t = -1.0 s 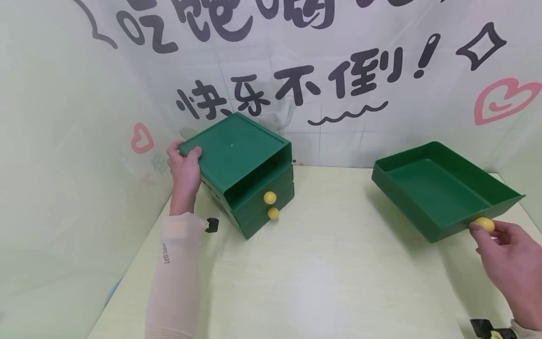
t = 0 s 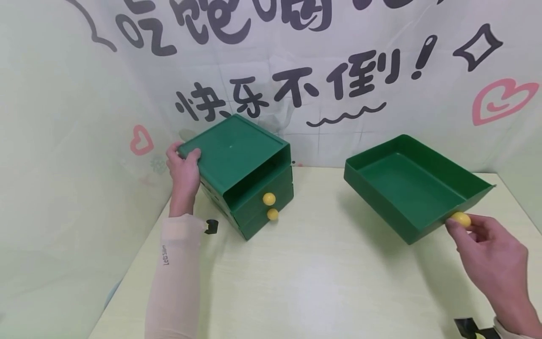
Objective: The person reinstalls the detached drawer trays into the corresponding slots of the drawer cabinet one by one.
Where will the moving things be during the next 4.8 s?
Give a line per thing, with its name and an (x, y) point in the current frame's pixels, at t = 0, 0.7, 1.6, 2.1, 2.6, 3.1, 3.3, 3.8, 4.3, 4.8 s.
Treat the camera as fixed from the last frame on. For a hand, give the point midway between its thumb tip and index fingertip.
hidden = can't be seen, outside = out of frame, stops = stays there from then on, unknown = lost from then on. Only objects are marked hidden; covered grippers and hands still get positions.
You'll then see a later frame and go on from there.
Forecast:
green drawer tray with yellow knob: (413, 189) (385, 192) (359, 198) (345, 200) (328, 205) (311, 211) (308, 214) (302, 214) (300, 211) (296, 209)
right hand: (448, 222) (422, 223) (396, 229) (382, 232) (366, 236) (351, 242) (347, 244) (341, 243) (339, 239) (335, 238)

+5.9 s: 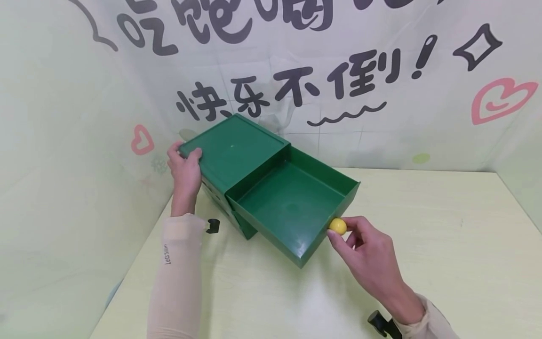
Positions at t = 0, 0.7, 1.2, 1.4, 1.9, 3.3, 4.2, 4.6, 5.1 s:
green drawer tray with yellow knob: (289, 202) (284, 199) (281, 199) (280, 198) (278, 197) stops
right hand: (326, 232) (320, 227) (315, 226) (312, 226) (310, 223) (304, 216) (301, 220) (297, 219) (290, 213)

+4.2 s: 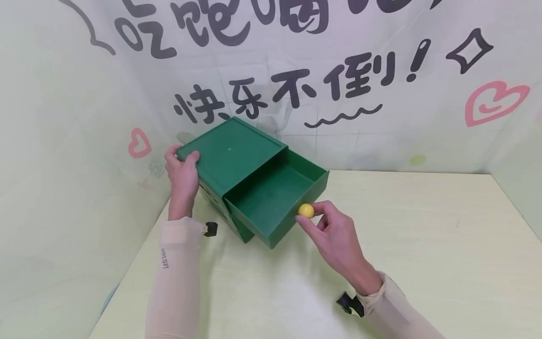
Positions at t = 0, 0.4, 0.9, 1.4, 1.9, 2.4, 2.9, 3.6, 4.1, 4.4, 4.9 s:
green drawer tray with yellow knob: (272, 194) (270, 194) (269, 191) (268, 187) (267, 187) (265, 186) (263, 184) (261, 183) (260, 184) stops
right hand: (294, 217) (291, 216) (284, 210) (279, 205) (275, 201) (271, 198) (266, 195) (261, 191) (259, 189) (257, 188) (254, 186)

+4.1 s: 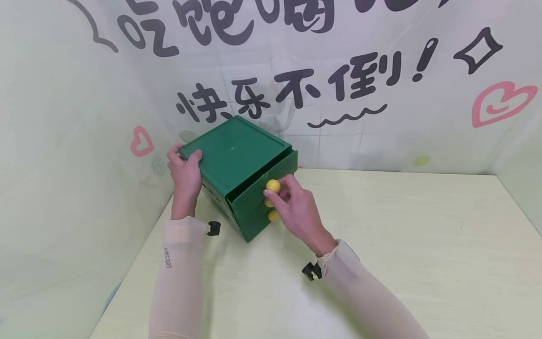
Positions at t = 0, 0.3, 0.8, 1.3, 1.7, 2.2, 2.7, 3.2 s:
left hand: (182, 146) (181, 146) (182, 146) (182, 146) (182, 146) (181, 145) (175, 139) (192, 116)
right hand: (263, 191) (260, 190) (258, 188) (256, 186) (255, 186) (256, 186) (276, 183) (322, 163)

